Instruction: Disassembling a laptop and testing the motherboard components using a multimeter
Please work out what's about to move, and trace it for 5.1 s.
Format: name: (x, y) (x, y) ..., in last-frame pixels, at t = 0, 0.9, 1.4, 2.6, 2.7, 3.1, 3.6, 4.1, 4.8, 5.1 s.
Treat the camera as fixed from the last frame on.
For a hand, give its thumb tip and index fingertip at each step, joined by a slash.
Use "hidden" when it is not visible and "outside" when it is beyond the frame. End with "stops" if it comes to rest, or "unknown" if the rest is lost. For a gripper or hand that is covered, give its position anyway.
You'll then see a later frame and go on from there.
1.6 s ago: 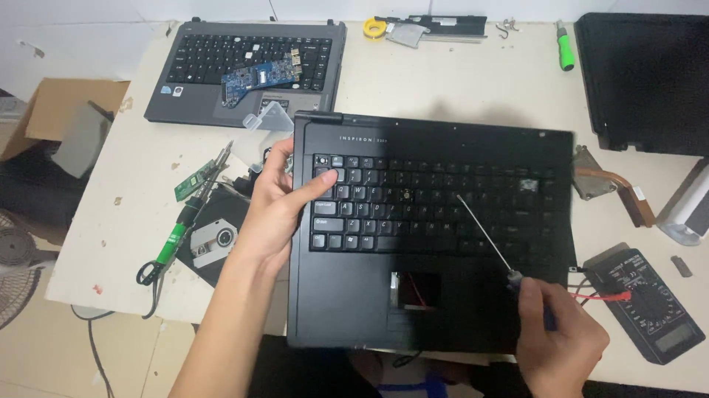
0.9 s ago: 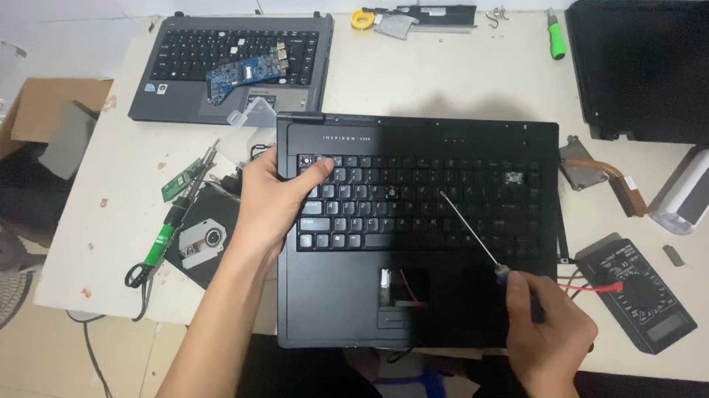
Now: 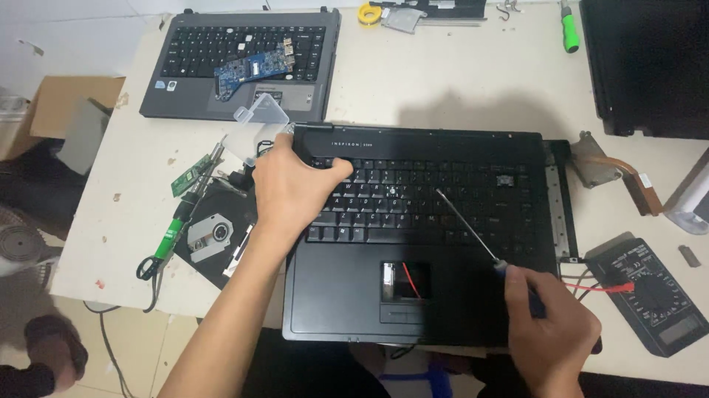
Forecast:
blue-handled screwdriver: (496, 263) (493, 262) (491, 261) (492, 261) (491, 262) (490, 261) (490, 261) (498, 258) (510, 263) (515, 267)
left hand: (341, 162)/(305, 161) (339, 168)/(305, 166) (338, 169)/(323, 180) (329, 180)/(336, 190) (329, 182)/(335, 189) (353, 174)/(335, 188) (441, 246)/(402, 187) (454, 243)/(416, 179) (463, 134)/(431, 125) (470, 140)/(466, 125)
right hand: (518, 272)/(511, 273) (512, 270)/(506, 272) (510, 269)/(505, 272) (509, 269)/(504, 271) (509, 267)/(505, 271) (509, 268)/(503, 272) (509, 268)/(502, 269) (513, 269)/(507, 272) (526, 274)/(518, 279) (533, 280)/(522, 285)

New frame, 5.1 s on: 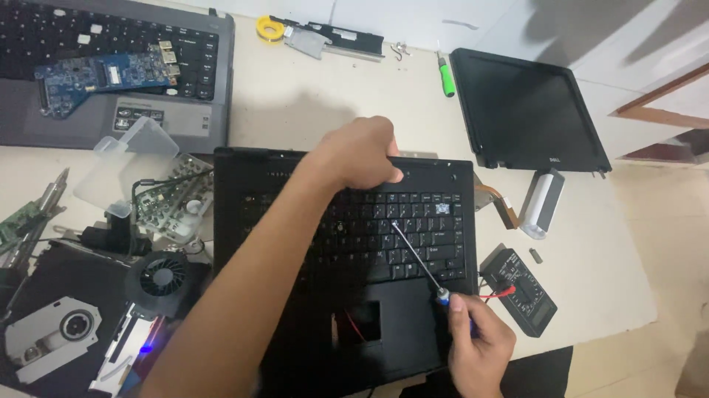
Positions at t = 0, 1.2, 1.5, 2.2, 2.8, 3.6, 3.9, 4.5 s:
black laptop top cover with keyboard: (352, 265) (383, 314) (352, 345) (388, 290) (397, 300) (371, 277) (377, 280) (201, 287)
blue-handled screwdriver: (440, 291) (541, 214) (506, 210) (559, 219) (557, 208) (523, 209) (544, 213) (441, 236)
left hand: (397, 178)/(388, 162) (433, 177)/(414, 179) (382, 239)/(367, 217) (224, 281)/(201, 227) (240, 311)/(210, 217) (296, 310)/(199, 260) (276, 278)/(229, 255) outside
right hand: (457, 302)/(447, 306) (481, 241)/(512, 258) (442, 251)/(482, 260) (495, 233)/(525, 252) (494, 217)/(529, 242) (446, 227)/(492, 241) (488, 220)/(515, 250) (389, 337)/(423, 297)

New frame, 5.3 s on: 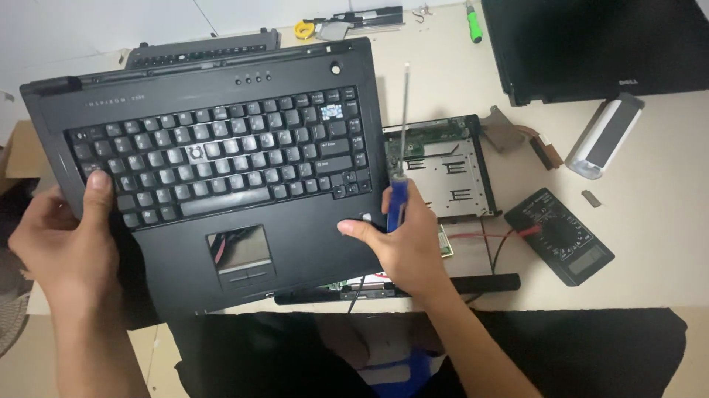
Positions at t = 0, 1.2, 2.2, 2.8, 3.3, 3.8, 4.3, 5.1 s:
black laptop top cover with keyboard: (227, 182) (371, 6) outside (364, 26) (359, 59) (352, 75) stops
blue-handled screwdriver: (400, 172) outside outside outside (488, 19) (443, 25) (382, 211) (445, 196)
perforated metal bracket: hidden (313, 204) (342, 229) (314, 206) (308, 204) (306, 203) (274, 193) (289, 196)
left hand: (98, 177)/(91, 176) (330, 248)/(317, 216) (351, 257)/(348, 248) (332, 240)/(325, 221) (331, 245)/(314, 215) (314, 242)/(308, 217) (240, 217)/(258, 204) (267, 223)/(267, 212)
right hand: (342, 224)/(388, 216) (506, 22)/(535, 33) outside (492, 11)/(495, 27) (471, 38)/(478, 49) (433, 43)/(461, 43) (400, 231)/(410, 223) (457, 216)/(465, 204)

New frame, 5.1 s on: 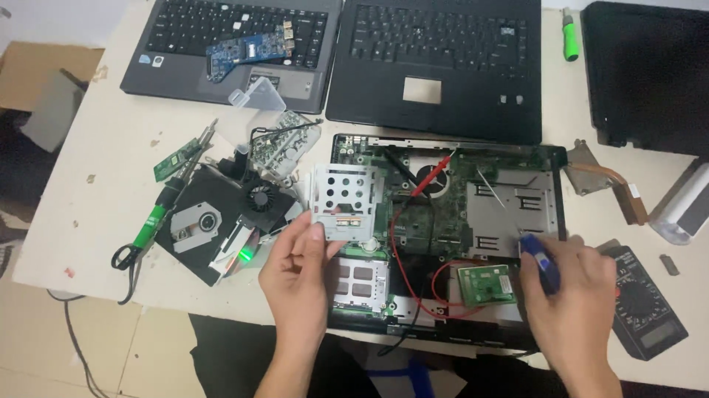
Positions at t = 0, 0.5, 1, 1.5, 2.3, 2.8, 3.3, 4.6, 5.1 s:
blue-handled screwdriver: (523, 234) (520, 235) (544, 240) stops
perforated metal bracket: (345, 203) (342, 208) (399, 268) (405, 267) (563, 232) (478, 206) stops
small green circuit board with black back: (485, 284) (485, 284) (485, 284) (485, 284) (485, 284) (489, 283) (494, 278) (422, 203) (421, 215)
red multimeter probe: (433, 174) (433, 174) (433, 174) (433, 174) (433, 174) (433, 174) (433, 174) (508, 202) (443, 244)
black multimeter probe: (400, 167) (400, 167) (400, 167) (400, 167) (400, 167) (400, 167) (400, 167) (467, 247) (425, 274)
left hand: (316, 232)/(312, 214) (313, 237)/(310, 220) (393, 283)/(413, 285) (345, 263)/(370, 254) (420, 307)/(418, 278) (483, 307)/(484, 275) (497, 306)/(456, 241) (421, 185)/(419, 181) (408, 259)/(435, 231)
right hand: (527, 257)/(536, 243) (531, 259)/(551, 242) (386, 299)/(417, 193) (415, 247)/(414, 222) (589, 236)/(606, 224) (552, 238)/(560, 213) (526, 285)/(537, 261) (476, 213)/(544, 167) (416, 271)/(417, 250)

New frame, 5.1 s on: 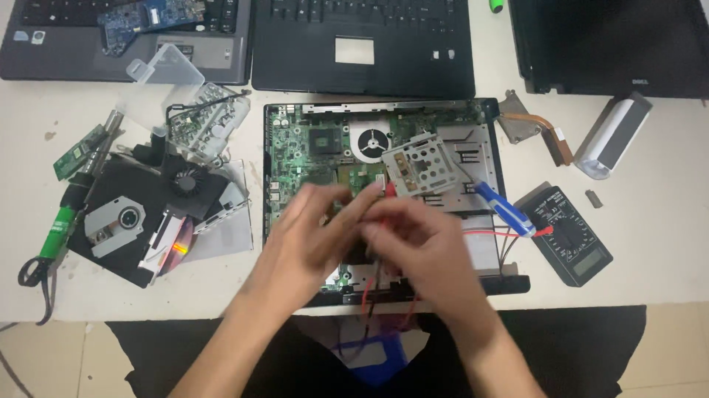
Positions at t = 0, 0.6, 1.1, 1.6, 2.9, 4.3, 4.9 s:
red multimeter probe: (388, 205) (463, 183) (407, 192) (406, 192) (415, 198) (424, 202) (396, 175)
black multimeter probe: (374, 238) (300, 189) (310, 190) (320, 190) (317, 196) (319, 195) (286, 189)
left hand: (355, 224)/(375, 191) (320, 180)/(338, 175) (335, 179)/(348, 174) (344, 178)/(352, 169) (344, 187)/(353, 179) (344, 184)/(351, 179) (309, 167)/(324, 167)
right hand: (362, 235)/(362, 214) (437, 178)/(444, 186) (385, 184)/(384, 178) (383, 182)/(381, 178) (387, 189)/(389, 186) (417, 181)/(409, 191) (370, 193)/(377, 183)

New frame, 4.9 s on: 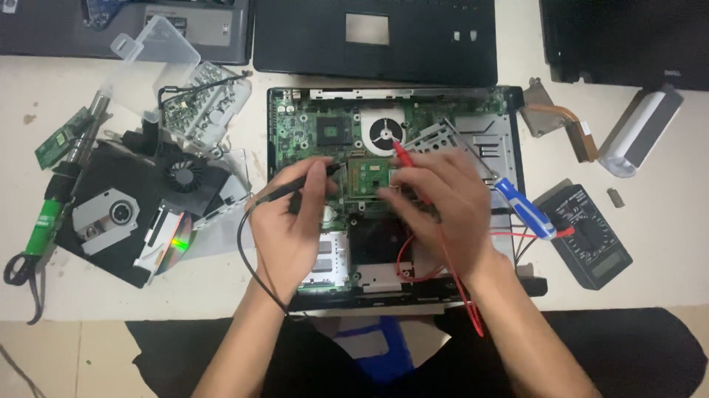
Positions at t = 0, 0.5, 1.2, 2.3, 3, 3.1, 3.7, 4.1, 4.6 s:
small green circuit board with black back: (371, 177) (399, 126) (369, 167) (357, 179) (357, 185) (358, 183) (364, 181) (366, 196) (371, 192)
red multimeter probe: (411, 171) (439, 142) (404, 166) (393, 180) (386, 186) (392, 180) (397, 180) (379, 203) (435, 192)
black multimeter probe: (292, 186) (277, 182) (302, 193) (297, 200) (298, 203) (300, 203) (283, 187) (285, 186) (295, 186)
left hand: (318, 163)/(334, 162) (299, 163)/(317, 158) (334, 169)/(347, 168) (334, 176)/(342, 175) (334, 179)/(344, 176) (335, 180)/(345, 176) (309, 167)/(322, 162) (311, 166)/(325, 159) (318, 170)/(332, 184)
right hand: (382, 190)/(391, 180) (405, 144)/(427, 125) (371, 177)/(401, 155) (359, 186)/(387, 166) (342, 201)/(380, 175) (368, 173)/(386, 169) (373, 174)/(394, 165) (363, 207)/(368, 203) (424, 168)/(396, 178)

